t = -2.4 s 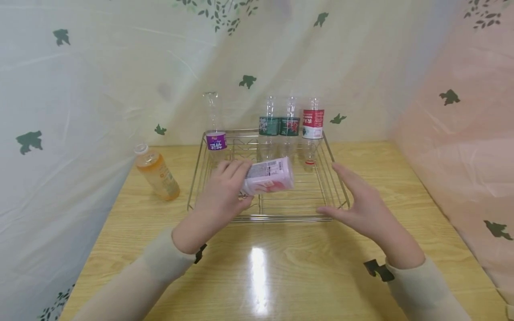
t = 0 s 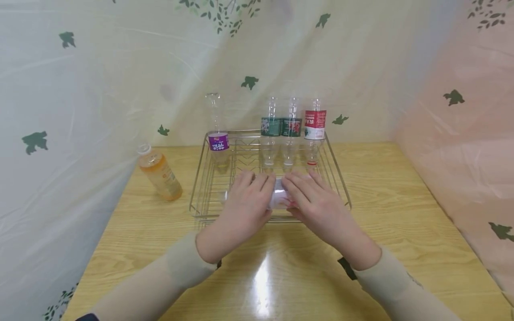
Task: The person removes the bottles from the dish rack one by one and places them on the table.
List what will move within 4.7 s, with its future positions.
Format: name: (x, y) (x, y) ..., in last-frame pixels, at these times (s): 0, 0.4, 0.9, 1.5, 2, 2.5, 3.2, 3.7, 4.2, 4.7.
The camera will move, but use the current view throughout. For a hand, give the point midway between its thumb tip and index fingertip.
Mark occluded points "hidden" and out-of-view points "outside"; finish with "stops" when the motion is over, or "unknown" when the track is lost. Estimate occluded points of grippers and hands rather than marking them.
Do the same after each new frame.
pink and white labeled tea bottle: (273, 193) (275, 194) (279, 186) (296, 175) (307, 171) (325, 165) (344, 161) (362, 159) (371, 160) (372, 162)
left hand: (273, 191) (275, 193) (269, 189) (255, 184) (234, 187) (222, 193) (210, 195) stops
right hand: (286, 195) (286, 194) (299, 188) (316, 181) (327, 180) (339, 175) (356, 173) (369, 172) (371, 173) (367, 177)

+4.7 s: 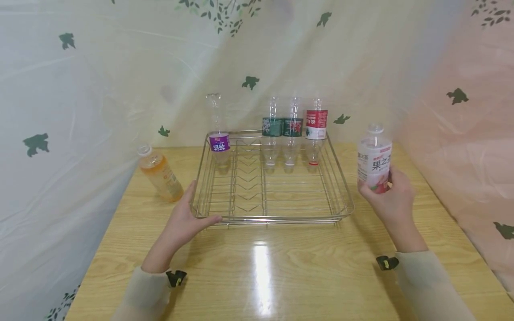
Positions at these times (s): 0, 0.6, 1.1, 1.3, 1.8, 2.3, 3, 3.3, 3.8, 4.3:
pink and white labeled tea bottle: (374, 162) (373, 165) (373, 166) (372, 168) (369, 170) (368, 174) stops
right hand: (369, 177) (365, 180) (366, 178) (364, 179) (363, 181) (361, 183) (371, 178) (377, 174) (389, 166) (390, 160)

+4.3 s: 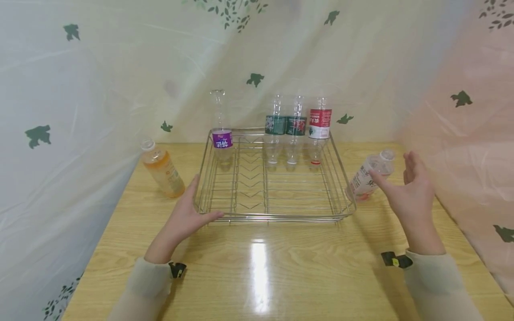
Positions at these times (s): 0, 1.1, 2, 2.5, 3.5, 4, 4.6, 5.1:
right hand: (394, 161) (374, 149) (342, 148) (331, 147) (306, 141) (292, 136) (276, 134) (267, 136)

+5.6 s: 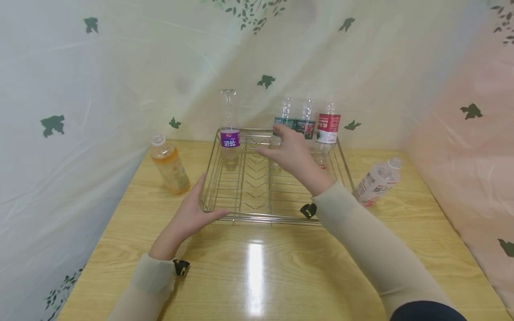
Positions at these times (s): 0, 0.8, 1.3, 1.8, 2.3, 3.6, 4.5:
right hand: (265, 137) (250, 138) (246, 140) (243, 140) (239, 140) (231, 137) (229, 138)

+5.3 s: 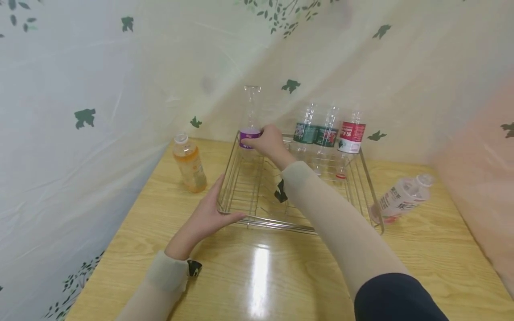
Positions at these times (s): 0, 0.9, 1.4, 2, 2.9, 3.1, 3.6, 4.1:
clear bottle with purple label: (251, 131) (256, 128) (265, 130) (281, 136) (297, 147) (300, 150) (306, 162) (309, 172)
right hand: (251, 137) (255, 137) (263, 140) (279, 147) (297, 158) (298, 161) (305, 171) (310, 183)

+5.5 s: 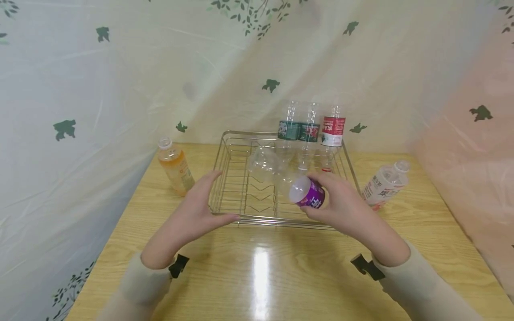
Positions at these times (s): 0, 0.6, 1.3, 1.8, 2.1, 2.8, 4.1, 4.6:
clear bottle with purple label: (298, 187) (298, 197) (295, 211) (289, 223) (284, 227) (280, 229) (260, 222) (252, 221)
left hand: (231, 193) (240, 193) (251, 201) (261, 218) (260, 229) (256, 234) (243, 226) (238, 224)
right hand: (303, 194) (305, 201) (304, 214) (297, 225) (292, 229) (288, 232) (300, 212) (316, 204)

